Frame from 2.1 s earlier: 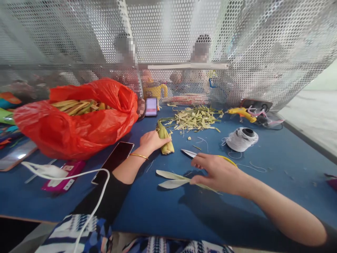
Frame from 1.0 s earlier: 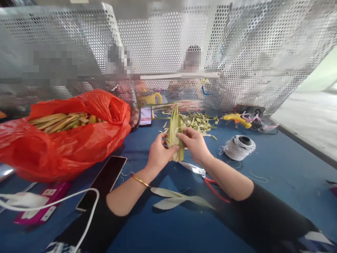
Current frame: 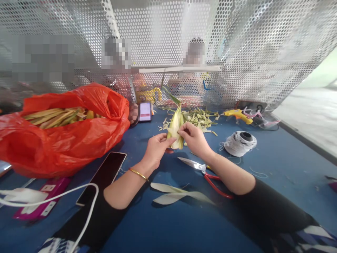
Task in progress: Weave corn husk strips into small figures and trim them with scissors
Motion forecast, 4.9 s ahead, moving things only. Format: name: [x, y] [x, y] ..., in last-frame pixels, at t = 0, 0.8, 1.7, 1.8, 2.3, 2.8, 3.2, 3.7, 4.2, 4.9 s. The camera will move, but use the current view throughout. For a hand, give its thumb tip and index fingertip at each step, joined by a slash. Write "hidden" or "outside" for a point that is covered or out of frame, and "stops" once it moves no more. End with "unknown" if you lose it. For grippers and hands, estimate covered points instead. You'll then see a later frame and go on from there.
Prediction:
yellow-green corn husk bundle: [176, 129] [174, 127] [173, 124] [177, 125] [171, 141] [172, 141] [171, 141] [171, 139] [172, 142] [173, 143]
left hand: [178, 137]/[176, 137] [170, 135]/[171, 134] [170, 133]/[170, 133] [173, 135]/[173, 134] [173, 131]/[170, 134] [168, 127]/[170, 134] [169, 126]/[169, 136] [161, 126]/[168, 133] [168, 127]/[172, 135] [167, 127]/[171, 138]

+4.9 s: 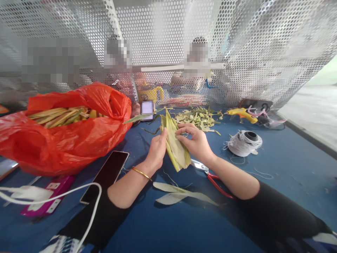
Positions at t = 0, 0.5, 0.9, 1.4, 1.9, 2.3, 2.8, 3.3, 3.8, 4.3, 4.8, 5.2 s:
yellow-green corn husk bundle: [175, 143] [177, 145] [175, 143] [175, 143] [165, 139] [163, 139] [164, 138] [162, 137] [172, 145] stops
pale corn husk strip: hidden hidden hidden [189, 142] [187, 146] [221, 126] [205, 123] [181, 160] [190, 121] [190, 123] [175, 124] [187, 123]
left hand: [170, 127]/[174, 137] [174, 130]/[176, 142] [172, 127]/[173, 140] [180, 135]/[175, 138] [166, 133]/[164, 136] [164, 132]/[162, 135] [167, 130]/[163, 129] [167, 127]/[162, 129] [175, 130]/[173, 135] [176, 128]/[174, 138] [170, 130]/[168, 141] [171, 131]/[166, 144]
right hand: [178, 136]/[176, 136] [175, 137]/[178, 141] [172, 142]/[178, 145] [179, 134]/[179, 137] [177, 140]/[183, 145] [211, 118]/[213, 123] [200, 123]/[203, 125] [187, 161]/[199, 165] [172, 139]/[179, 135] [178, 135]/[183, 139] [176, 141]/[177, 143] [180, 139]/[180, 142]

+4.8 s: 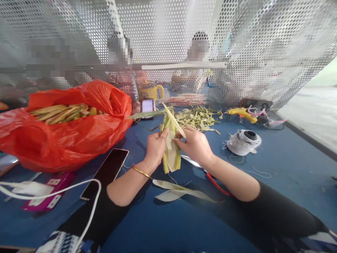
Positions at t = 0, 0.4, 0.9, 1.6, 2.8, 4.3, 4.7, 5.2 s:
yellow-green corn husk bundle: [171, 143] [172, 143] [172, 142] hidden [156, 129] stops
red and yellow handled scissors: [207, 171] [207, 171] [207, 171] [207, 171] [207, 171] [210, 169] [217, 149] [215, 155]
pale corn husk strip: [175, 122] [187, 122] [190, 132] [195, 126] [183, 123] [179, 135] [175, 132] [179, 137]
right hand: [176, 139]/[177, 141] [180, 137]/[180, 140] [179, 134]/[182, 135] [194, 115]/[181, 115] [225, 95]/[224, 103] [232, 181]/[211, 165] [216, 165]/[208, 148] [207, 162]/[201, 152]

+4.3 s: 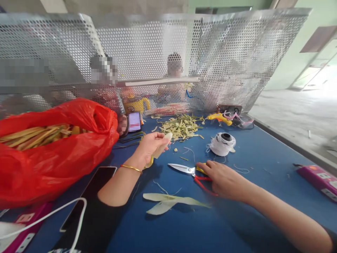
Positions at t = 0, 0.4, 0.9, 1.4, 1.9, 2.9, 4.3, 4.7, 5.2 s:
red and yellow handled scissors: [196, 173] [199, 153] [196, 158] [193, 159] [193, 160] [189, 161] stops
pale corn husk strip: [164, 144] [160, 142] [164, 146] [165, 148] [161, 137] [173, 149] [171, 151] [173, 150] [170, 142]
left hand: [172, 139]/[165, 138] [168, 135]/[164, 136] [174, 139]/[169, 140] [177, 143]/[170, 143] [165, 130]/[161, 129] [171, 134]/[171, 138] [170, 132]/[169, 137] [171, 133]/[170, 138] [169, 132]/[168, 137]
right hand: [216, 181]/[198, 168] [199, 168]/[192, 153] [189, 167]/[186, 158] [186, 163]/[183, 162] [199, 165]/[193, 159] [169, 135]/[172, 136] [168, 137]/[172, 136] [171, 135]/[176, 138] [169, 136]/[173, 138]

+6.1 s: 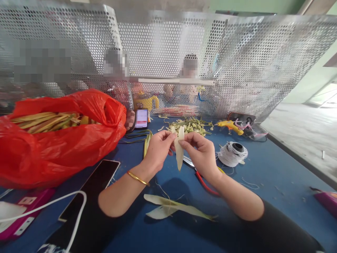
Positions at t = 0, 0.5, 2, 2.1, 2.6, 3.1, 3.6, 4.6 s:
pale corn husk strip: [180, 148] [181, 145] [179, 143] [179, 143] [177, 142] [179, 141] [181, 146] [178, 136]

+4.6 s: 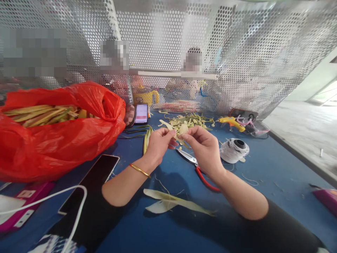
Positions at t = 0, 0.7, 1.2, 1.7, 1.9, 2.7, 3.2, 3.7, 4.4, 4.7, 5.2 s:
pale corn husk strip: [179, 131] [186, 130] [179, 136] [175, 134] [180, 131] [181, 139] [181, 139] [185, 136] [181, 140] [179, 142] [158, 144]
left hand: [178, 130]/[174, 136] [176, 129]/[172, 135] [183, 140]/[182, 137] [181, 133]/[179, 136] [185, 134]/[184, 138] [184, 136]/[185, 142] [182, 136]/[186, 143] [184, 137]/[181, 146] [188, 145]/[188, 148] [190, 145]/[190, 152] [164, 119]/[164, 123]
right hand: [182, 135]/[186, 138] [195, 125]/[198, 128] [181, 135]/[184, 135] [178, 140]/[184, 146] [182, 131]/[181, 142] [188, 129]/[188, 131] [185, 130]/[190, 134] [190, 129]/[191, 127] [185, 139]/[185, 144] [186, 138]/[187, 145] [170, 172]/[173, 172]

